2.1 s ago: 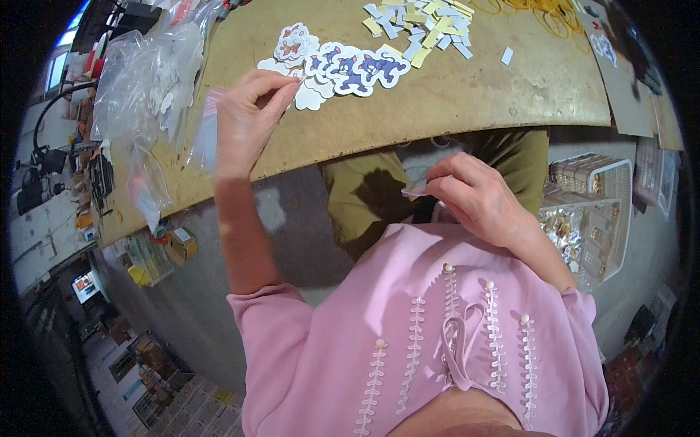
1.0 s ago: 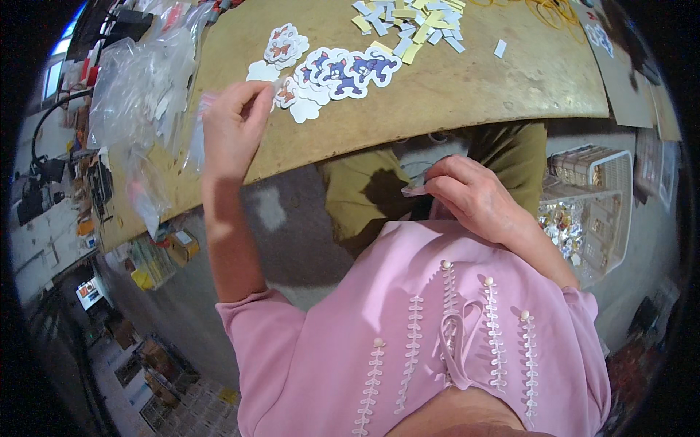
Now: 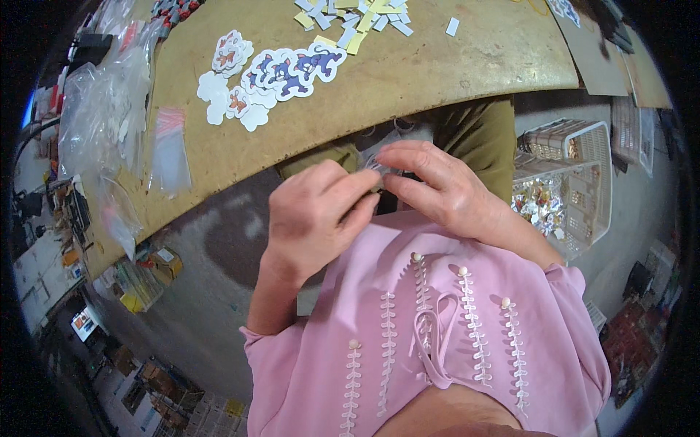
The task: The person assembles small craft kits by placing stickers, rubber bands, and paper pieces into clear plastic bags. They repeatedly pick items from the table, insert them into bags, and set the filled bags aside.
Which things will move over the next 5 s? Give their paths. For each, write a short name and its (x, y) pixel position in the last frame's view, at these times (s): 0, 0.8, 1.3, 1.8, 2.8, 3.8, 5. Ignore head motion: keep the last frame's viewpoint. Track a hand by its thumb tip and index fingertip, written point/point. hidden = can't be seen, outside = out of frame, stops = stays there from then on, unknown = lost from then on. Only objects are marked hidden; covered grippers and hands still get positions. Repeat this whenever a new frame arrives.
small clear zip bag: (377, 169) (403, 152) (403, 148) (395, 129) (408, 143) (434, 134) (410, 156)
small paper strips: hidden (337, 42) (331, 43) (377, 92) hidden hidden hidden
left hand: (369, 196)/(370, 180) (343, 52)/(328, 43) (327, 43)/(323, 37) (379, 98)/(376, 85) outside outside (413, 146)/(406, 113)
right hand: (401, 197)/(391, 178) (426, 181)/(423, 167) (428, 182)/(423, 163) (422, 151)/(412, 138) (434, 172)/(428, 151) (452, 154)/(454, 140) (423, 176)/(416, 157)

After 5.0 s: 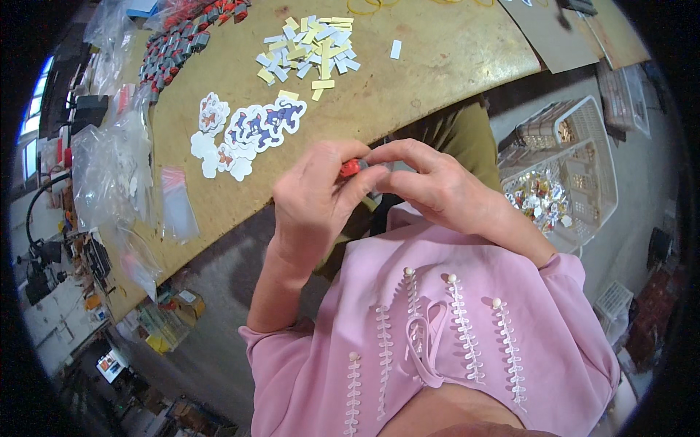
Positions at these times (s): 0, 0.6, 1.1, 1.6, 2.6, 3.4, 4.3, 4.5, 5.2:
small clear zip bag: (378, 181) (386, 171) (402, 164) (403, 165) (395, 168) (401, 167) (376, 175) (369, 178) (384, 177)
bunch of yellow rubber bands: hidden hidden outside outside (388, 70) (379, 101) (322, 130) (311, 137) (360, 183)
left hand: (375, 173)/(361, 145) (353, 92)/(357, 79) outside outside (365, 53)/(382, 64) (350, 90)/(365, 93) (312, 139)/(312, 122) (302, 140)/(298, 129) (356, 190)/(357, 182)
right hand: (395, 197)/(383, 182) (411, 203)/(405, 183) (425, 195)/(421, 177) (421, 208)/(421, 177) (413, 213)/(410, 182) (421, 193)/(418, 180) (401, 189)/(395, 182) (398, 196)/(386, 186) (390, 208)/(373, 190)

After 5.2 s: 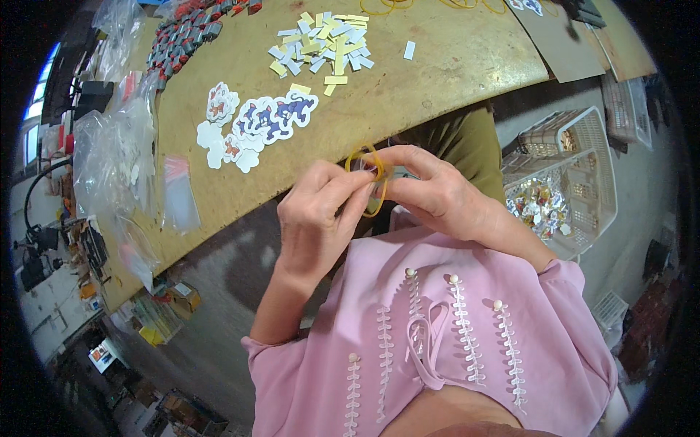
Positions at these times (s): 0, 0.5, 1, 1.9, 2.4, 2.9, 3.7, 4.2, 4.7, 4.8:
small clear zip bag: (392, 175) (377, 193) (370, 176) (356, 183) (359, 186) (368, 183) (400, 178) hidden hidden hidden
small clear zip bag: hidden hidden hidden hidden hidden hidden hidden (176, 178) (243, 192) (305, 208)
bunch of yellow rubber bands: (367, 180) (361, 196) (362, 174) (365, 181) (367, 184) (367, 191) hidden hidden hidden hidden
left hand: (364, 187)/(365, 178) (355, 221)/(357, 200) (352, 185)/(350, 169) (357, 222)/(360, 184) (356, 205)/(349, 181) (346, 185)/(347, 181) (360, 198)/(356, 199) (194, 186)/(184, 181) (246, 207)/(247, 196) (307, 220)/(311, 207)
right hand: (396, 207)/(381, 188) (385, 219)/(373, 204) (384, 198)/(369, 184) (382, 203)/(372, 196) (381, 196)/(373, 187) (383, 174)/(380, 163) (437, 149)/(428, 148) (557, 176)/(558, 176) (431, 172)/(435, 177) (378, 192)/(377, 206)

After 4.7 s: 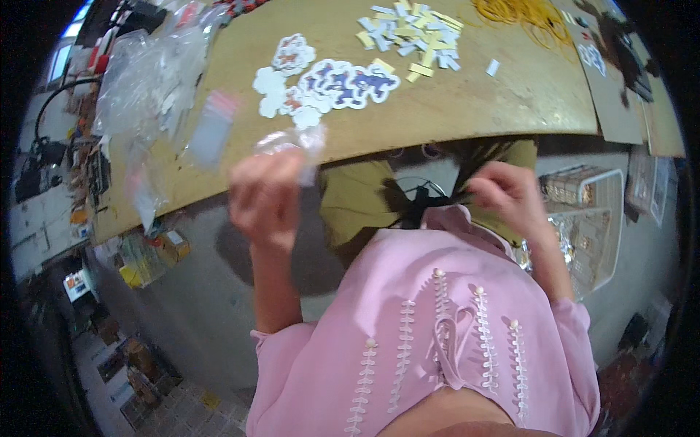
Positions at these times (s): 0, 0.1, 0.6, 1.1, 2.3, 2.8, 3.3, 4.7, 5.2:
small clear zip bag: (291, 151) (356, 183) (413, 181) (410, 176) (419, 181) (426, 175) (415, 193) (407, 190) (415, 184)
purple cartoon cat sticker: (378, 83) (378, 83) (378, 83) (378, 83) (401, 124) (410, 152) (409, 189) hidden hidden
small cartoon mouse sticker: (292, 102) (292, 102) (292, 102) (292, 102) (292, 102) (292, 102) (292, 102) (277, 103) (414, 187)
left hand: (289, 167)/(296, 156) (353, 197)/(365, 184) (397, 194)/(398, 176) (393, 180)/(397, 174) (395, 144)/(398, 118) (391, 158)/(378, 146) (395, 197)/(403, 183) (272, 110)/(272, 101) (400, 193)/(406, 182)
right hand: (475, 183)/(476, 189) (432, 187)/(423, 201) (420, 181)/(422, 194) (412, 179)/(421, 198) (449, 199)/(435, 187) (444, 191)/(434, 180) (424, 221)/(414, 199) (437, 208)/(423, 194) (425, 211)/(418, 193)

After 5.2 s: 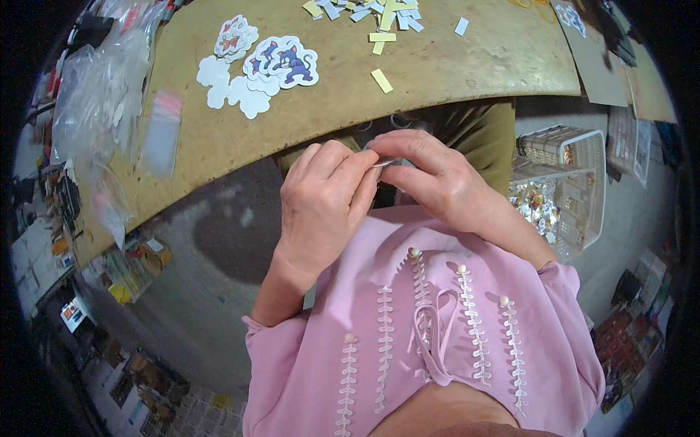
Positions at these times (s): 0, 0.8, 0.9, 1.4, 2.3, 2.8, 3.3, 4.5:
small clear zip bag: (385, 160) (397, 153) (398, 150) (402, 140) (400, 132) (406, 142) (417, 133) (430, 134)
small yellow paper strips: (382, 39) (382, 39) (382, 39) (370, 49) hidden hidden hidden hidden
red and gray plastic piece: hidden hidden hidden hidden hidden hidden outside (393, 108)
left hand: (369, 171)/(374, 158) (369, 103)/(374, 88) (373, 62)/(371, 48) (357, 54)/(347, 48) (372, 155)/(391, 141) (267, 6)/outside outside (409, 121)/(409, 99)
right hand: (399, 188)/(388, 170) (417, 178)/(415, 164) (419, 178)/(417, 165) (425, 175)/(422, 155) (418, 167)/(414, 146) (439, 166)/(430, 147) (446, 163)/(443, 144) (433, 159)/(430, 142)

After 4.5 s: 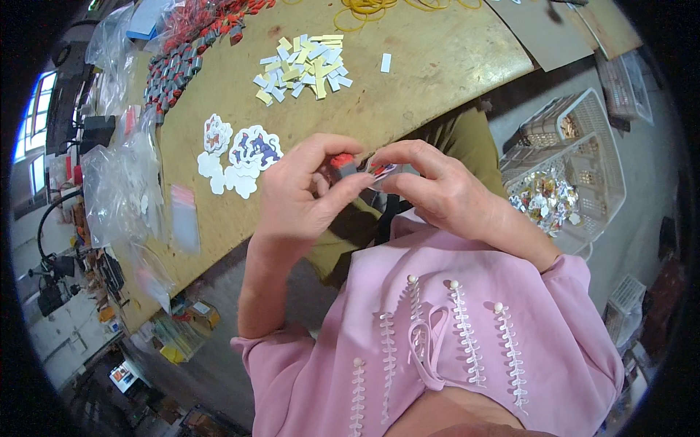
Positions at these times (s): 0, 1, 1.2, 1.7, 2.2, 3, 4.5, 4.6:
small clear zip bag: (387, 175) (391, 175) (394, 174) (397, 170) (396, 171) (389, 191) (356, 204) (357, 207)
bunch of yellow rubber bands: hidden hidden (363, 11) (351, 33) (348, 33) (344, 163) (359, 207) (359, 209)
left hand: (359, 173)/(354, 153) (344, 78)/(350, 64) (353, 27)/(358, 14) (342, 22)/(337, 20) (336, 27)/(336, 19) (334, 161)/(335, 141) (352, 238)/(348, 223) (353, 240)/(348, 225)
right hand: (398, 195)/(388, 182) (418, 209)/(412, 192) (420, 207)/(414, 189) (419, 220)/(416, 185) (419, 220)/(416, 188) (412, 209)/(404, 200) (378, 226)/(359, 218) (377, 229)/(359, 222)

